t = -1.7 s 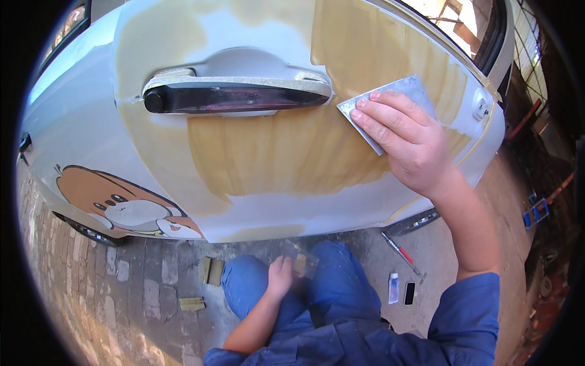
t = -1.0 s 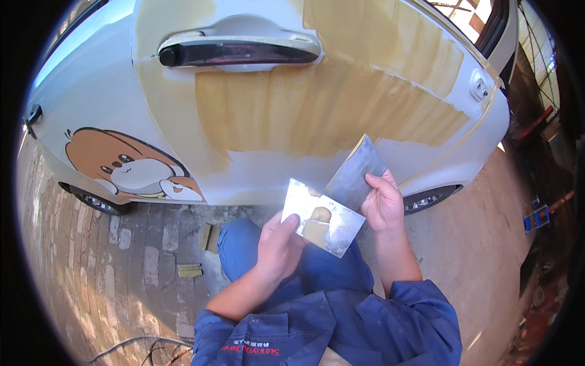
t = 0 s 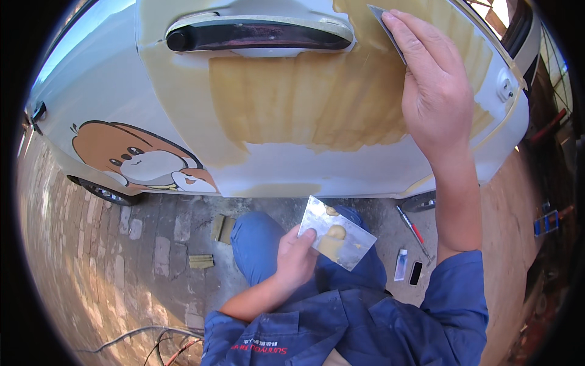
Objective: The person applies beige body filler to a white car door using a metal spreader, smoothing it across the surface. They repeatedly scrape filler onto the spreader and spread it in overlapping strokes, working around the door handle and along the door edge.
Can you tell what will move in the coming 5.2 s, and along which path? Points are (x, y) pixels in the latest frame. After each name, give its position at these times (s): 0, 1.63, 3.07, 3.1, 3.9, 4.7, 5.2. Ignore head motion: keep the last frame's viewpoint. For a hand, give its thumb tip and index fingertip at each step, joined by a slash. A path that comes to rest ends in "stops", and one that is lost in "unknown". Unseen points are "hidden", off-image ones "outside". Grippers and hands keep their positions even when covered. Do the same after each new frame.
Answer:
metal filler spreader: (388, 35) (356, 203) (407, 152) (416, 143) (403, 152) (386, 214) (395, 213)
metal palette with beige filler: (335, 233) (337, 227) (346, 238) (346, 237) (344, 242) (369, 234) (373, 267)
left hand: (308, 231)/(323, 219) (309, 219)/(327, 204) (322, 232)/(334, 219) (323, 231)/(334, 219) (321, 235)/(333, 223) (343, 229)/(357, 217) (354, 254)/(367, 248)
right hand: (422, 60)/(389, 19) (350, 215)/(350, 191) (396, 167)/(385, 148) (405, 161)/(393, 141) (388, 168)/(379, 156) (374, 224)/(363, 208) (405, 193)/(392, 197)

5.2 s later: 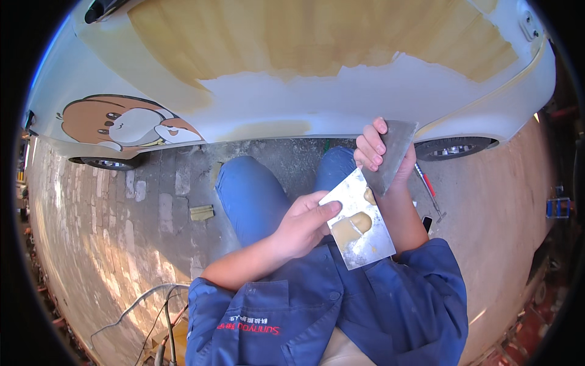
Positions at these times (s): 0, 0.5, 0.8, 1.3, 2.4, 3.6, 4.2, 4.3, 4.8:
metal filler spreader: (390, 156) (394, 152) (360, 150) hidden hidden outside hidden hidden outside
metal palette with beige filler: (357, 222) (366, 216) (362, 211) (314, 175) (317, 176) (314, 175) stops
left hand: (333, 204)/(353, 198) (353, 193)/(369, 194) (339, 190)/(357, 188) (301, 159)/(315, 162) (303, 167)/(314, 168) (299, 165)/(310, 167) (299, 163)/(309, 164) stops
right hand: (403, 131)/(386, 134) (403, 138)/(376, 136) (365, 139)/(345, 146) unknown

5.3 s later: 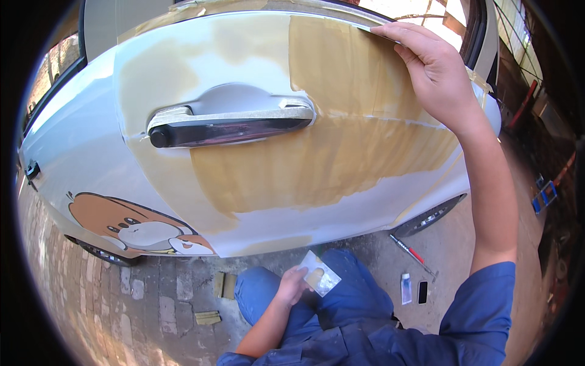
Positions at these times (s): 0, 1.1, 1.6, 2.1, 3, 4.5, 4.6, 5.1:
metal filler spreader: (393, 38) (398, 80) (420, 68) (398, 167) (355, 260) (343, 276) (341, 276) (318, 291)
metal palette with beige filler: (318, 274) (316, 275) (314, 274) (314, 275) (313, 273) (312, 275) (311, 275) (262, 282)
left hand: (304, 269)/(313, 268) (303, 270)/(312, 269) (301, 269)/(309, 268) (300, 270)/(309, 269) (298, 271)/(307, 265) (305, 297)/(305, 281) (305, 298)/(304, 280) (253, 307)/(247, 288)
right hand: (405, 46)/(380, 31) (412, 88)/(393, 69) (427, 82)/(412, 62) (383, 180)/(374, 169) (354, 255)/(352, 247) (340, 290)/(332, 283) (338, 291)/(330, 284) (324, 296)/(312, 298)

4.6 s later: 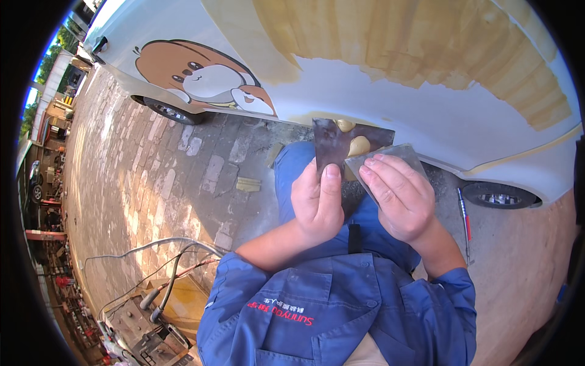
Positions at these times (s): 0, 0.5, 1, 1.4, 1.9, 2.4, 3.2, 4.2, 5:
metal filler spreader: (386, 169) (356, 183) (345, 116) (289, 129) (104, 63) hidden hidden (128, 185) (275, 34)
metal palette with beige filler: (351, 145) (293, 133) (216, 106) (134, 71) hidden hidden hidden hidden (151, 41)
left hand: (331, 169)/(341, 150) (270, 157)/(275, 134) (181, 129)/(186, 97) (106, 97)/(110, 68) unknown
right hand: (374, 187)/(369, 170) (359, 193)/(345, 186) (343, 118)/(332, 107) (286, 134)/(271, 127) (102, 61)/(109, 65) unknown

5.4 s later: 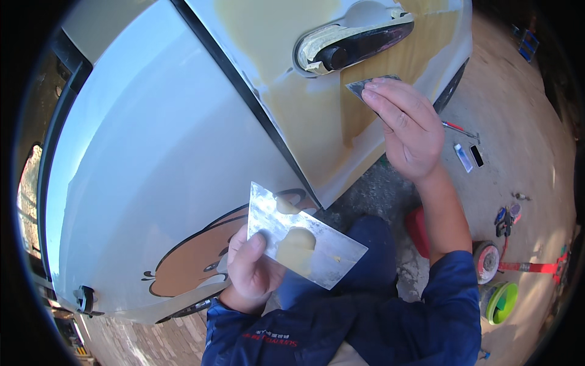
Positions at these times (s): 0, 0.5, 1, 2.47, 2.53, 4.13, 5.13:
metal filler spreader: (373, 91) (362, 78) (360, 83) (351, 169) (351, 170) (350, 124) (344, 178)
metal palette with beige filler: (300, 240) (287, 249) (285, 252) (299, 243) (300, 243) (299, 247) (302, 249)
left hand: (248, 238)/(272, 208) (243, 254)/(258, 227) (247, 255)/(260, 231) (267, 244)/(280, 224) (268, 245)/(282, 224) (266, 248)/(282, 231) (274, 250)/(288, 235)
right hand: (379, 114)/(366, 95) (358, 103)/(343, 86) (350, 105)/(335, 86) (345, 180)/(339, 177) (345, 181)/(339, 178) (341, 148)/(326, 142) (336, 189)/(329, 188)

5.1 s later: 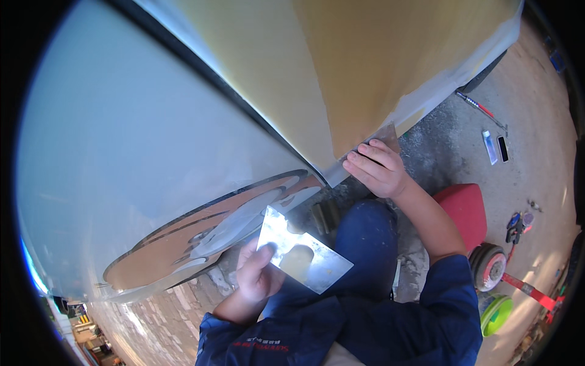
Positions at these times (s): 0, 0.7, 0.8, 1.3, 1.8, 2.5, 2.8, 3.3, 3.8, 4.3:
metal filler spreader: (367, 154) (457, 36) outside (410, 2) (400, 89) (371, 145) (366, 153) (360, 160) (364, 177) (381, 164)
metal palette with beige filler: (300, 253) (306, 258) (304, 260) (296, 260) (299, 253) (300, 252) (301, 251) (303, 253) (302, 260) (281, 263)
left hand: (260, 252)/(281, 230) (259, 258)/(284, 232) (256, 261)/(281, 235) (252, 259)/(275, 234) (259, 253)/(281, 230) (262, 251)/(284, 231) (262, 250)/(284, 231) (265, 252)/(285, 232) (261, 260)/(282, 236) (241, 261)/(260, 231)
right hand: (355, 166)/(346, 165) (433, 116)/(411, 41) (418, 63)/outside (380, 67)/(320, 14) (359, 130)/(333, 127) (347, 168)/(335, 171) (344, 172)/(334, 173) (345, 176)/(335, 174) (363, 191)/(355, 183) (385, 160)/(384, 145)

